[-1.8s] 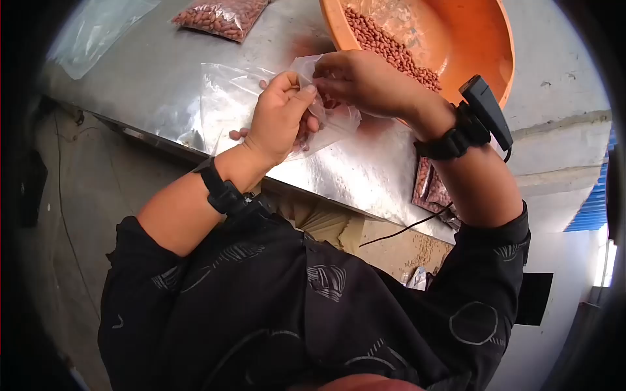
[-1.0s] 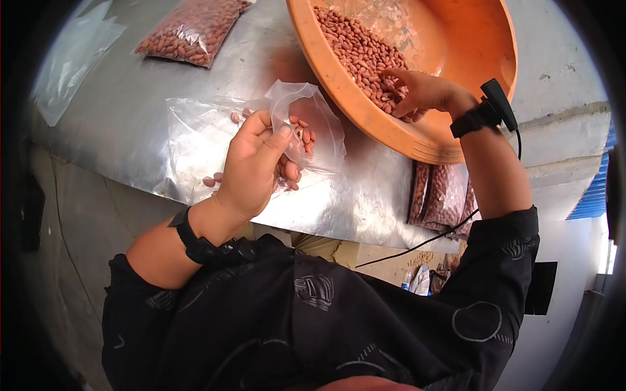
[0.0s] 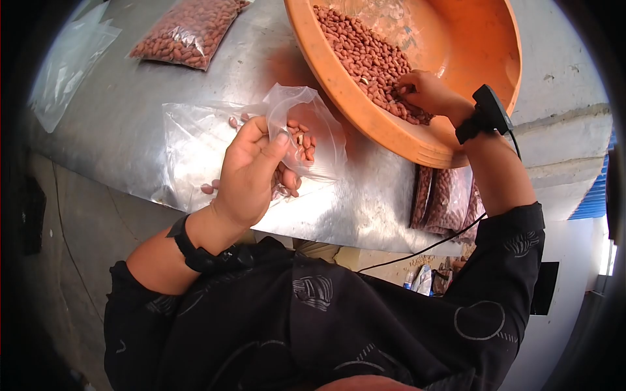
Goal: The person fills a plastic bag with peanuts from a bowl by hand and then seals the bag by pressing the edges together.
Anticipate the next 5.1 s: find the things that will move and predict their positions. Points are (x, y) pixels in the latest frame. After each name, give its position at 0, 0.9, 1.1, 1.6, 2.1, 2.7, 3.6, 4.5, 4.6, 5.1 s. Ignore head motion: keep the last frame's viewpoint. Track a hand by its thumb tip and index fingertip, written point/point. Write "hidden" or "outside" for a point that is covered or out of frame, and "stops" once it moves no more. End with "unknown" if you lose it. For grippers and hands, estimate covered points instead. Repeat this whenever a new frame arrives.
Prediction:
clear plastic zip bag partly filled with peanuts: (289, 147) (267, 163) (266, 164) (285, 150) (290, 144) (286, 149) (269, 163) (282, 152) (284, 150) (288, 145)
handful of red peanuts: (405, 89) (296, 123) (294, 118) hidden hidden hidden hidden hidden hidden hidden
handful of red peanuts: hidden hidden hidden hidden hidden (397, 72) (304, 130) hidden hidden hidden
left hand: (282, 134)/(293, 134) (276, 132)/(285, 136) (275, 133)/(282, 135) (275, 132)/(285, 136) (279, 136)/(292, 137) (277, 134)/(288, 138) (278, 137)/(285, 146) (272, 135)/(285, 136) (274, 136)/(283, 141) (278, 138)/(287, 143)
right hand: (410, 95)/(405, 89) (295, 139)/(294, 129) (289, 132)/(284, 119) (405, 79)/(403, 74) (375, 96)/(378, 64) (397, 80)/(393, 76) (304, 150)/(300, 141) (402, 88)/(407, 77) (397, 93)/(407, 80) (362, 88)/(358, 64)

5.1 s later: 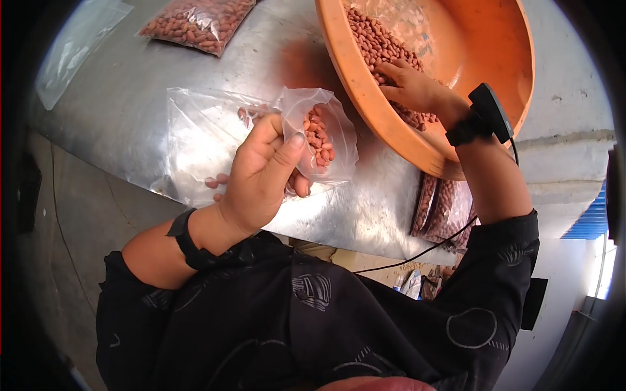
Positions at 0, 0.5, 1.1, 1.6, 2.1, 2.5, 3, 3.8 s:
clear plastic zip bag partly filled with peanuts: (305, 145) (305, 148) (301, 159) (291, 164) (300, 154) (302, 148) (302, 147) (297, 156)
handful of red peanuts: hidden (403, 87) (358, 114) (318, 110) hidden hidden hidden hidden
handful of red peanuts: hidden hidden hidden hidden hidden hidden (389, 87) (399, 121)
right hand: (377, 91)/(375, 66) (404, 94)/(400, 87) (344, 136)/(350, 125) (301, 122)/(301, 111) (409, 56)/(401, 59) (399, 101)/(407, 81) (383, 94)/(380, 74) (376, 142)/(373, 136)

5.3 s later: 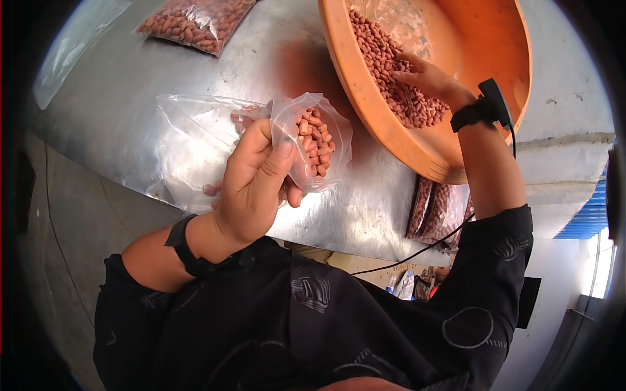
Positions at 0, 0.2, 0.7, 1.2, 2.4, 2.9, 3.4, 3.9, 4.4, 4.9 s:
clear plastic zip bag partly filled with peanuts: (298, 152) (301, 150) (302, 152) (301, 156) (295, 200) (290, 207) (315, 184) (332, 172) (332, 166) (349, 186)
handful of red peanuts: hidden hidden (393, 101) (435, 73) hidden hidden hidden hidden hidden hidden
left hand: (283, 142)/(298, 145) (286, 144)/(300, 145) (287, 143)/(299, 148) (288, 139)/(297, 152) (285, 129)/(298, 135) (300, 138)/(311, 141) (297, 140)/(307, 137) (321, 168)/(324, 164) (326, 165)/(326, 157) (354, 174)/(351, 157)
right hand: (393, 74)/(396, 56) (376, 79)/(379, 55) (386, 107)/(386, 102) (418, 81)/(417, 83) (352, 290)/(355, 290) (300, 242)/(299, 231) (326, 241)/(320, 241) unknown

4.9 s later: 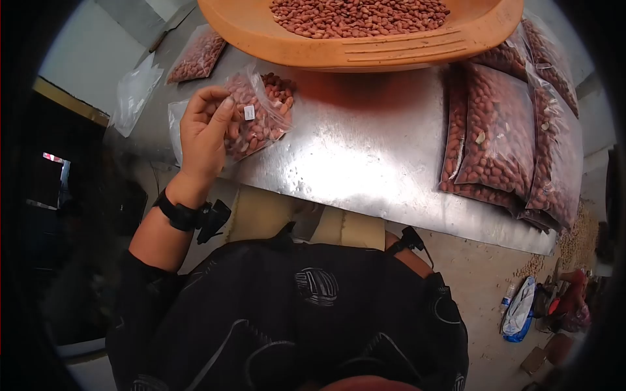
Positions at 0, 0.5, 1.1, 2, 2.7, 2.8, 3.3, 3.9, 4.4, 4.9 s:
clear plastic zip bag partly filled with peanuts: (250, 115) (241, 139) (195, 140) (193, 110) (193, 82) (198, 80) (168, 76) (146, 86) (162, 99) (140, 109)
handful of red peanuts: hidden hidden hidden hidden hidden hidden hidden outside (180, 22) hidden
left hand: (230, 101)/(232, 91) (266, 95)/(259, 87) (154, 112)/(159, 119) unknown

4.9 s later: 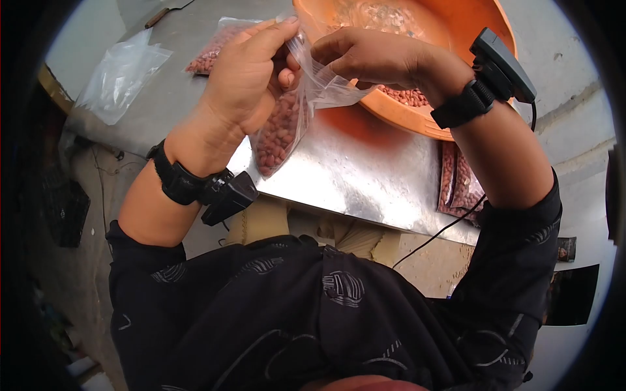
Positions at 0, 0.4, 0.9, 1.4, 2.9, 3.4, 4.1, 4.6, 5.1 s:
clear plastic zip bag partly filled with peanuts: (293, 109) (311, 102) (326, 84) (323, 86) (292, 107) (330, 83) (334, 83) (335, 91) (333, 101)
handful of red peanuts: hidden hidden hidden hidden hidden hidden hidden (414, 67) (352, 36)
left hand: (294, 22)/(301, 39) (298, 42)/(302, 60) (289, 57)/(303, 65) (288, 62)/(298, 70) (283, 30)/(288, 40) (314, 42)/(318, 44) (316, 55)/(319, 56) (327, 54)/(328, 57) (331, 46)/(333, 47)
right hand: (324, 75)/(310, 74) (380, 39)/(371, 40) (357, 52)/(347, 38) (375, 72)/(373, 67) (311, 66)/(281, 39) (409, 56)/(408, 51) (394, 90)/(397, 96) (408, 72)/(410, 72) (339, 50)/(333, 52)

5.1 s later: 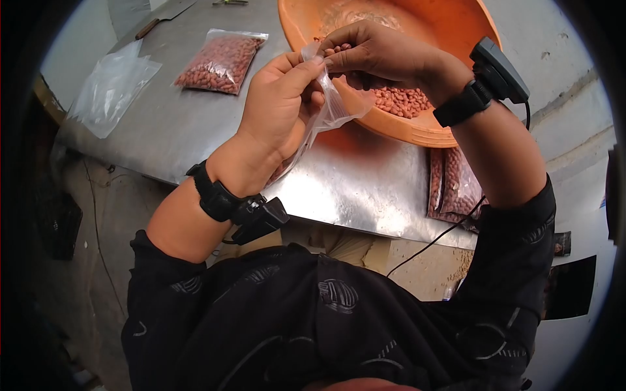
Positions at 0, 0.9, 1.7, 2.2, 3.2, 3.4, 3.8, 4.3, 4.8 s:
clear plastic zip bag partly filled with peanuts: (319, 115) (309, 102) (307, 95) (309, 98) (306, 114) (307, 113) (305, 109) stops
left hand: (316, 61)/(318, 61) (283, 80)/(287, 80) (279, 81)/(287, 82) (285, 81)/(289, 83) (282, 88)/(285, 93) (281, 96)/(286, 99) (280, 99)/(283, 102) stops
right hand: (325, 63)/(319, 65) (387, 82)/(393, 73) (379, 102)/(379, 94) (391, 89)/(389, 87) (346, 62)/(343, 57) (407, 114)/(404, 101) (373, 90)/(363, 71) (351, 92)/(350, 74) (378, 80)/(377, 77)

